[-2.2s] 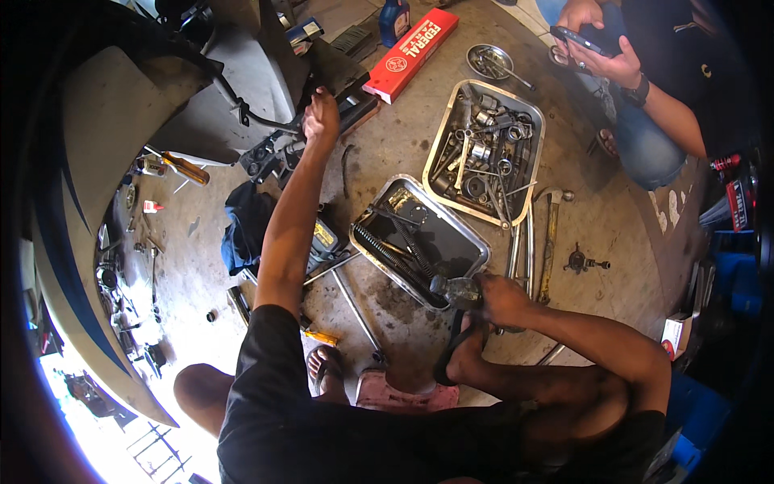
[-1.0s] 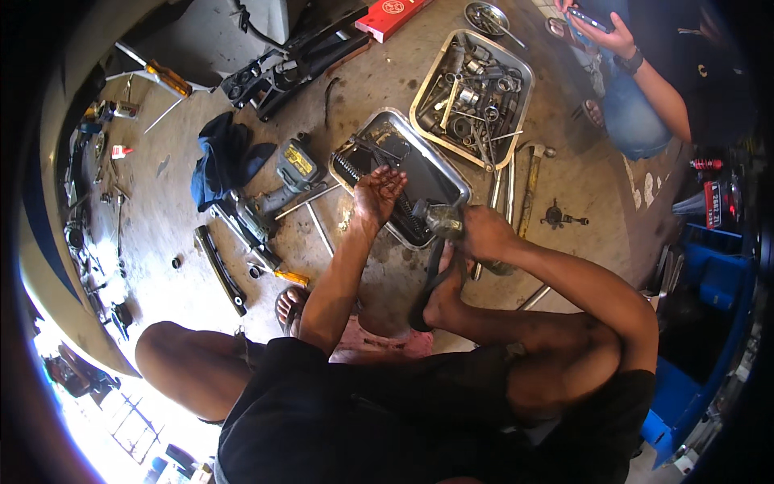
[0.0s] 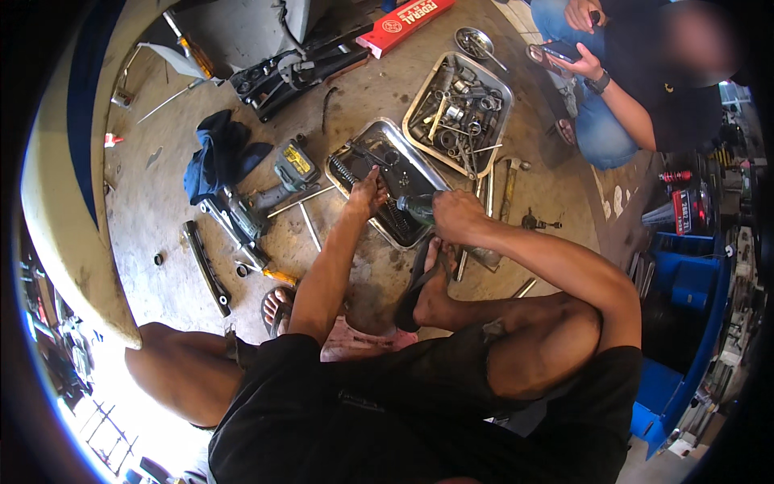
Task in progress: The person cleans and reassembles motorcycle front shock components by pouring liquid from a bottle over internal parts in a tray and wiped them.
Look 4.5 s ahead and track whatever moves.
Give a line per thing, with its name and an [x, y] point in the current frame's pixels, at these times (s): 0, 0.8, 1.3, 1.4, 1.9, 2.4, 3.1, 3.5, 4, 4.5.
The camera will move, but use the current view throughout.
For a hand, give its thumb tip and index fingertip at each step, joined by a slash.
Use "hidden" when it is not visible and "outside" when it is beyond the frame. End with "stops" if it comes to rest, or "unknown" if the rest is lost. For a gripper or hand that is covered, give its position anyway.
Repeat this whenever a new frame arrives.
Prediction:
clear plastic bottle of greenish liquid: [452, 223] [472, 229] [465, 232] [462, 232] [446, 229] [437, 228] stops
small metal shock part: [379, 190] [383, 155] [378, 185] [386, 190] [380, 196] [365, 199] stops
left hand: [374, 165]/[378, 178] [391, 155]/[387, 151] [382, 173]/[381, 180] [387, 176]/[388, 184] [370, 181]/[381, 183] [357, 182]/[361, 186] [362, 173]/[368, 185] [353, 171]/[364, 187] [361, 178]/[371, 187] [368, 186]/[368, 181]
right hand: [443, 220]/[446, 216] [465, 224]/[470, 217] [456, 231]/[463, 221] [457, 236]/[462, 226] [442, 228]/[444, 215] [432, 227]/[433, 215] [439, 221]/[440, 216] stops

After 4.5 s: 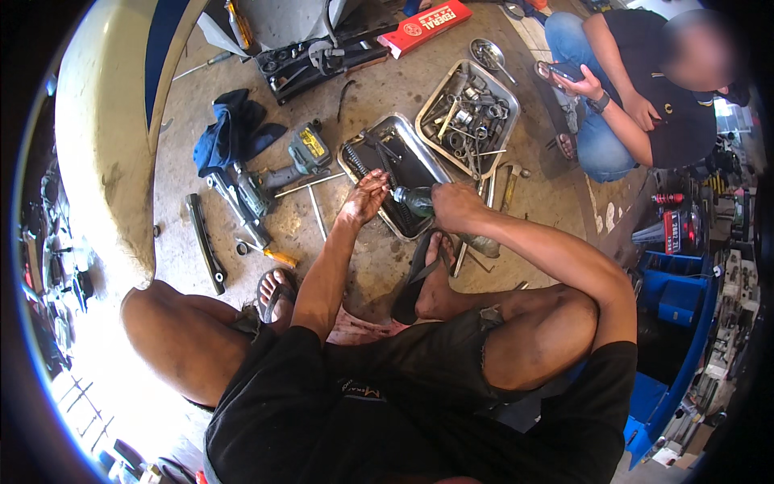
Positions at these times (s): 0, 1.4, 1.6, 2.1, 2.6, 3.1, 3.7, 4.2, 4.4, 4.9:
left hand: [379, 176]/[379, 172] [371, 165]/[378, 174] [378, 167]/[384, 178] [380, 170]/[395, 173] [379, 173]/[384, 184] [375, 168]/[387, 176] [384, 176]/[393, 173] [372, 172]/[380, 177] [371, 172]/[379, 177] [373, 170]/[385, 173]

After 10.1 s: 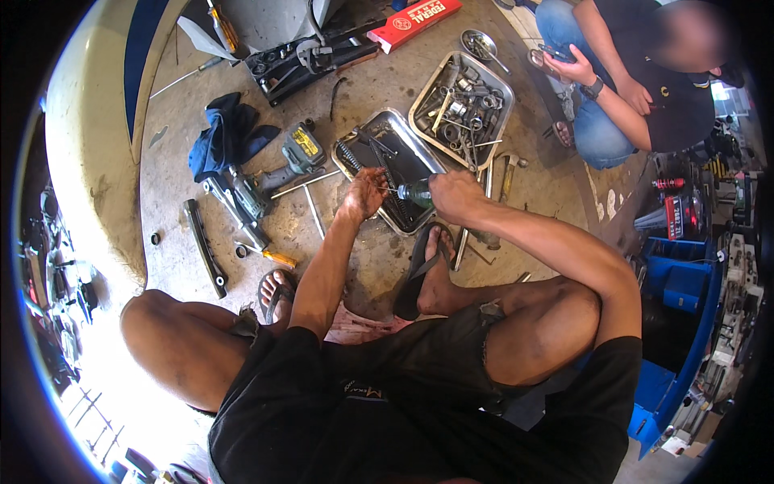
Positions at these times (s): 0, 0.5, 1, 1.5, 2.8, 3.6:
clear plastic bottle of greenish liquid: [450, 208] [452, 208] [451, 205] [456, 211] [382, 270] [377, 274]
small metal shock part: [377, 184] [377, 185] [378, 181] [376, 172] [344, 152] [370, 140]
left hand: [376, 167]/[382, 173] [372, 166]/[383, 170] [377, 167]/[385, 166] [380, 164]/[387, 160] [346, 141]/[352, 139] [351, 127]/[385, 129]
right hand: [442, 191]/[443, 192] [443, 188]/[445, 192] [446, 196]/[448, 191] [456, 221]/[457, 191] [393, 267]/[378, 253] [383, 154]/[378, 139]

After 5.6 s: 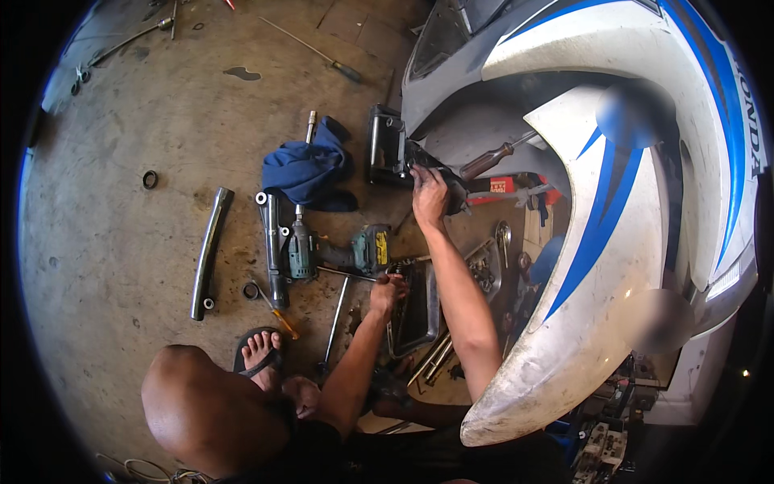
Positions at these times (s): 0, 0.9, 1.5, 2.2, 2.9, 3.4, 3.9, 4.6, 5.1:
small metal shock part: [397, 282] [478, 307] [477, 323] [474, 323] [477, 319] [483, 320] [477, 324] [482, 328] [477, 323]
left hand: [396, 273]/[401, 276] [472, 310]/[473, 306] [478, 327]/[471, 321] [472, 325]/[466, 321] [476, 319]/[470, 314] [483, 324]/[475, 319] [479, 318]/[469, 315] [484, 324]/[477, 322] [482, 323]/[475, 321]
right hand: [415, 172]/[418, 167] [482, 312]/[482, 306] [479, 328]/[478, 323] [477, 331]/[476, 324] [486, 328]/[481, 321] [484, 328]/[481, 323] [481, 336]/[473, 329] [482, 338]/[478, 330] [475, 331]/[469, 332]

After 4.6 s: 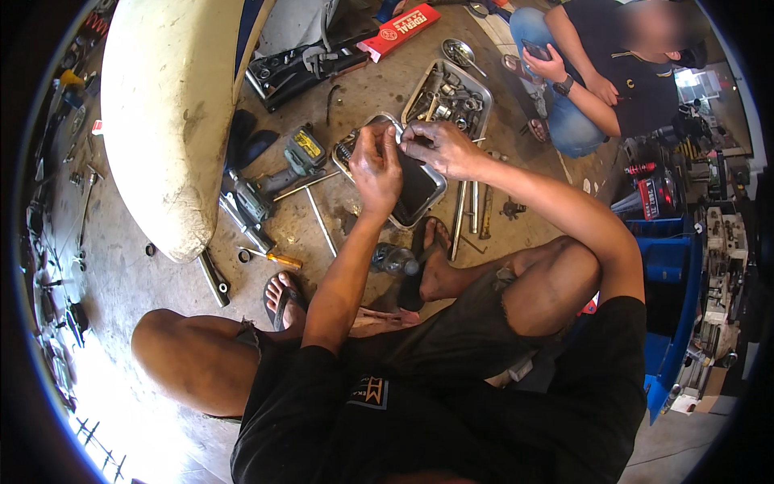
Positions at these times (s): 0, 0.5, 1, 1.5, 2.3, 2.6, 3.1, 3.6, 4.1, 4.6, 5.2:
clear plastic bottle of greenish liquid: [393, 260] [393, 260] [393, 260] [393, 260] [393, 260] [397, 264] [393, 240] [415, 225] stops
small metal shock part: [398, 136] [390, 135] [387, 130] [403, 137] [375, 142] [375, 176] stops
left hand: [390, 130]/[385, 134] [385, 130]/[382, 134] [381, 123]/[381, 130] [396, 134]/[393, 133] [370, 143]/[374, 141] [364, 169]/[370, 168] [382, 168]/[379, 169] [382, 175]/[379, 171] [379, 167]/[381, 175] [382, 176]/[382, 174] [384, 176]/[383, 178]
right hand: [404, 145]/[406, 141] [395, 144]/[402, 151] [409, 148]/[406, 140] [411, 144]/[418, 138] [443, 183]/[427, 167] [391, 265]/[378, 243] [385, 240]/[377, 238] [405, 215]/[390, 224] stops

